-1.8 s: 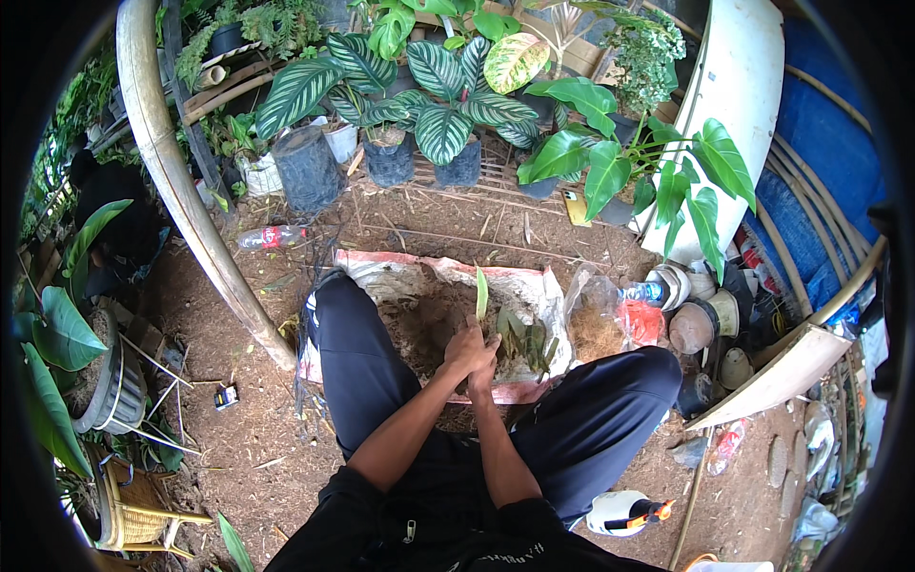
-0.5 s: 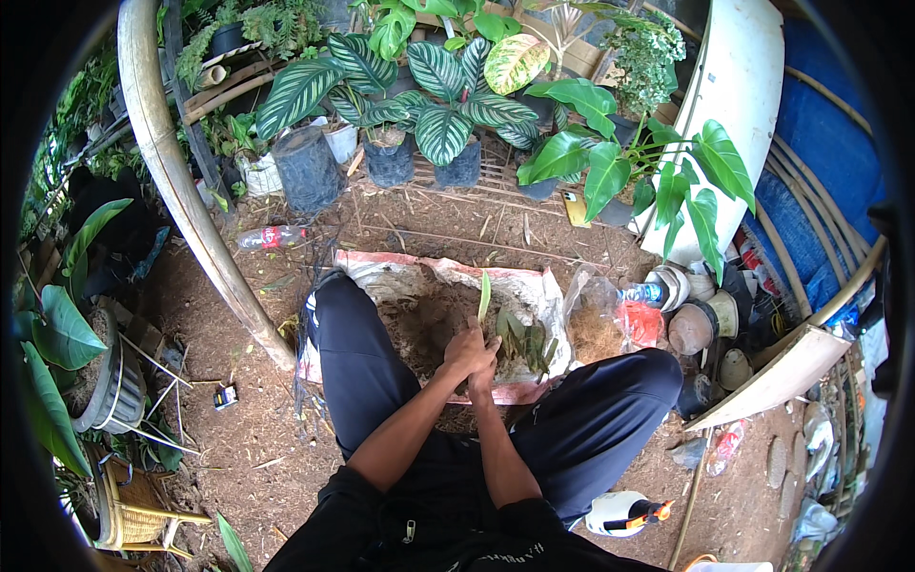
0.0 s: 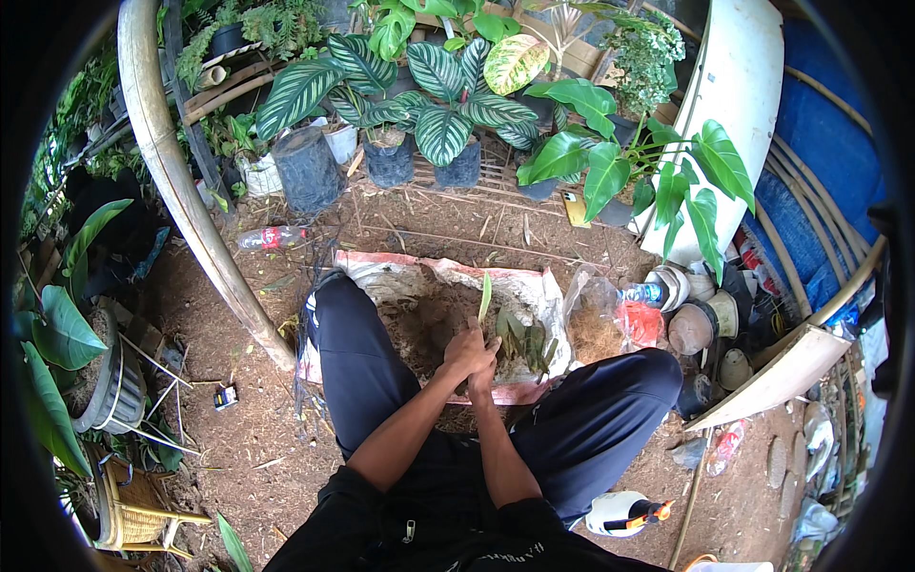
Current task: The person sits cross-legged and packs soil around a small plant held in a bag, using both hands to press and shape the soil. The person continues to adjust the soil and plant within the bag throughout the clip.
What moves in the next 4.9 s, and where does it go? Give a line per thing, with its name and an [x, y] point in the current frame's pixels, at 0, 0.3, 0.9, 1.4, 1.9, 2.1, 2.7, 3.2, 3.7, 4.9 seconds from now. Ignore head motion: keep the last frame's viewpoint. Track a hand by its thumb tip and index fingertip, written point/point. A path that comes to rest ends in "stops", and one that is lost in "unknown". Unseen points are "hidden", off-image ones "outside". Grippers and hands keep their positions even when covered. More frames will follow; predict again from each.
left hand: [501, 341]/[471, 329] [499, 341]/[472, 326] [501, 345]/[475, 330] [502, 349]/[475, 333] [505, 342]/[475, 327] [505, 329]/[472, 323] [495, 319]/[458, 312] [495, 324]/[463, 316] [494, 328]/[464, 317] [498, 337]/[469, 322]

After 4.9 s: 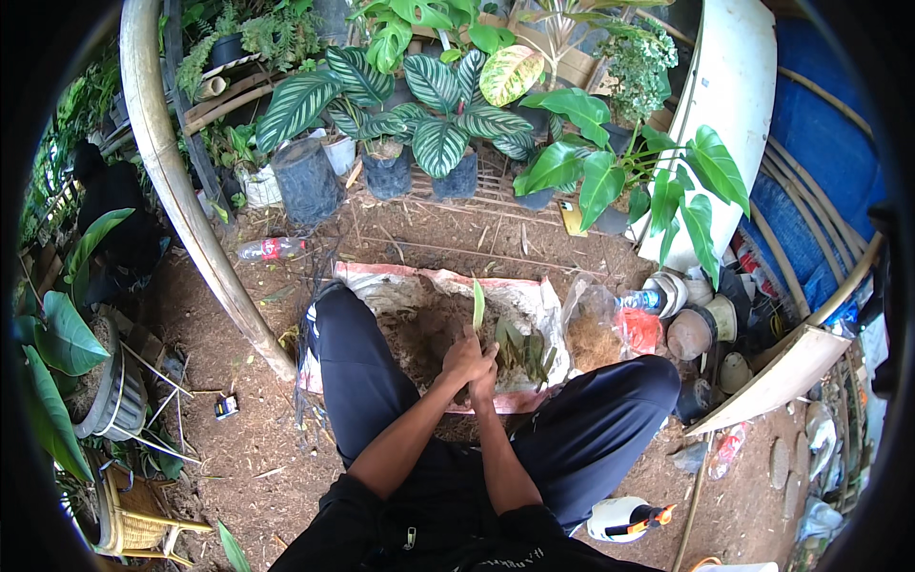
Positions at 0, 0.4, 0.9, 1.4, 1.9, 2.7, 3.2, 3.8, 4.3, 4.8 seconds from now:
green leaf cutting with soil ball: [478, 315] [487, 318] [478, 312] [465, 311] [459, 309] [458, 299] [447, 301] stops
left hand: [497, 346]/[468, 332] [500, 355]/[472, 340] [500, 341]/[467, 329] [488, 317]/[485, 325] [475, 314]/[474, 324] [478, 308]/[480, 306] [466, 300]/[471, 313] [463, 303]/[468, 314] stops
right hand: [490, 348]/[471, 347] [496, 352]/[469, 348] [485, 348]/[479, 342] [480, 339]/[486, 327] [471, 333]/[476, 322] [487, 326]/[486, 312] [473, 330]/[474, 316] [475, 330]/[474, 318] stops

